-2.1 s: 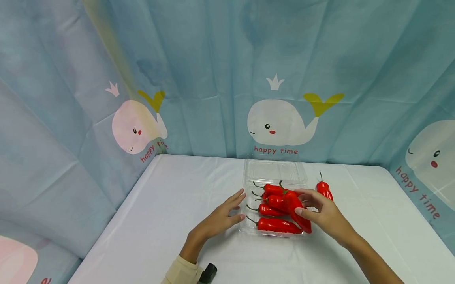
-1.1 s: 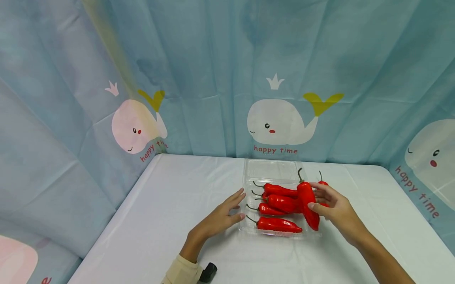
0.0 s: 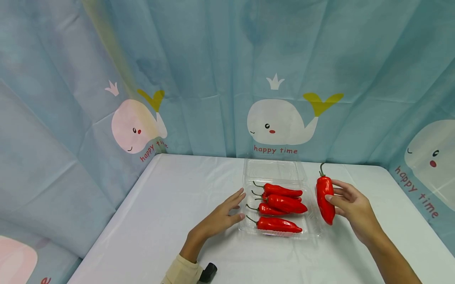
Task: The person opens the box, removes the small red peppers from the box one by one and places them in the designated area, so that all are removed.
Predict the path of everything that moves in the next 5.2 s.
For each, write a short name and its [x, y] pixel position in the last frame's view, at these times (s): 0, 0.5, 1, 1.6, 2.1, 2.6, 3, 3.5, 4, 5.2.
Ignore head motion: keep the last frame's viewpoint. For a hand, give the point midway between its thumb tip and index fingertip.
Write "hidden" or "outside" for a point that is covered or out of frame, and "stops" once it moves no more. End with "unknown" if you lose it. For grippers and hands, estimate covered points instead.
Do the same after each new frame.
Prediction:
red pepper: [326, 199] [333, 197] [336, 197] [341, 195] [345, 196] stops
right hand: [327, 187] [334, 188] [337, 190] [343, 189] [345, 191] [348, 195] [348, 197] [349, 197] [351, 195] [333, 188]

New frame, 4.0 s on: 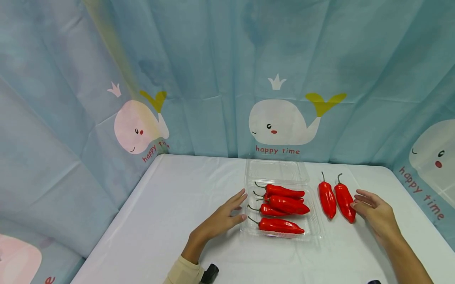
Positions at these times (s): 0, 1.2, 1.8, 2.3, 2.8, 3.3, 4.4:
right hand: [354, 196] [336, 189] [321, 193] [310, 198] [302, 201] [292, 202] [286, 205]

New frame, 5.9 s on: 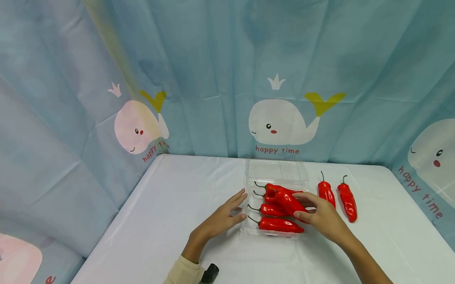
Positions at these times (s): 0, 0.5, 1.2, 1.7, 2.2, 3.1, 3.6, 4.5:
red pepper: [290, 204] [296, 203] [313, 195] [327, 190] [340, 190] [360, 194] [366, 199] [367, 204]
right hand: [290, 206] [294, 204] [312, 191] [328, 187] [341, 187] [363, 189] [370, 194] [372, 201]

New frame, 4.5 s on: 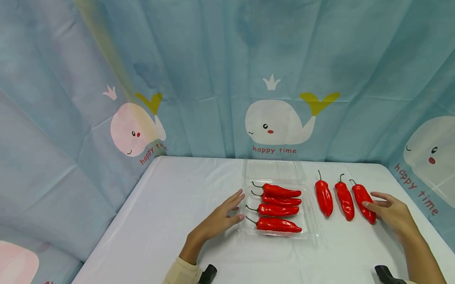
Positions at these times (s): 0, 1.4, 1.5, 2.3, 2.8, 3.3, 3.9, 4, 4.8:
right hand: [369, 199] [372, 185] [371, 184] [345, 181] [330, 184] [310, 192] [293, 203] [291, 205] [279, 216]

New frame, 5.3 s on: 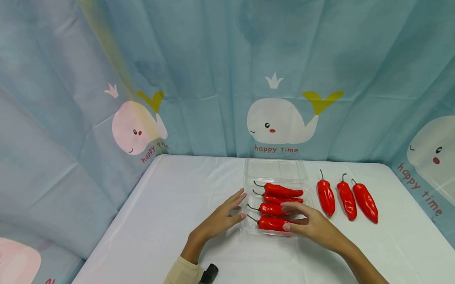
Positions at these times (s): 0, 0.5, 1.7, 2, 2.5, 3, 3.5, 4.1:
red pepper: [279, 225] [279, 224] [280, 225] [282, 225] [284, 223] [287, 212] [296, 206] [309, 200]
right hand: [279, 218] [278, 219] [277, 221] [279, 222] [282, 220] [287, 213] [295, 204] [309, 196]

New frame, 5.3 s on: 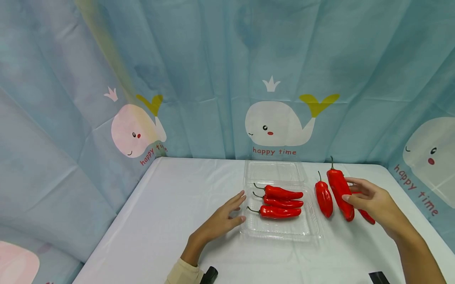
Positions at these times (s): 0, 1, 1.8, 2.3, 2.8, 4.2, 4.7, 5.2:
red pepper: [341, 192] [364, 191] [377, 196] [380, 200] [380, 201] [383, 205] stops
right hand: [343, 188] [369, 188] [385, 193] [389, 200] [392, 203] [397, 193] [381, 185] [358, 183]

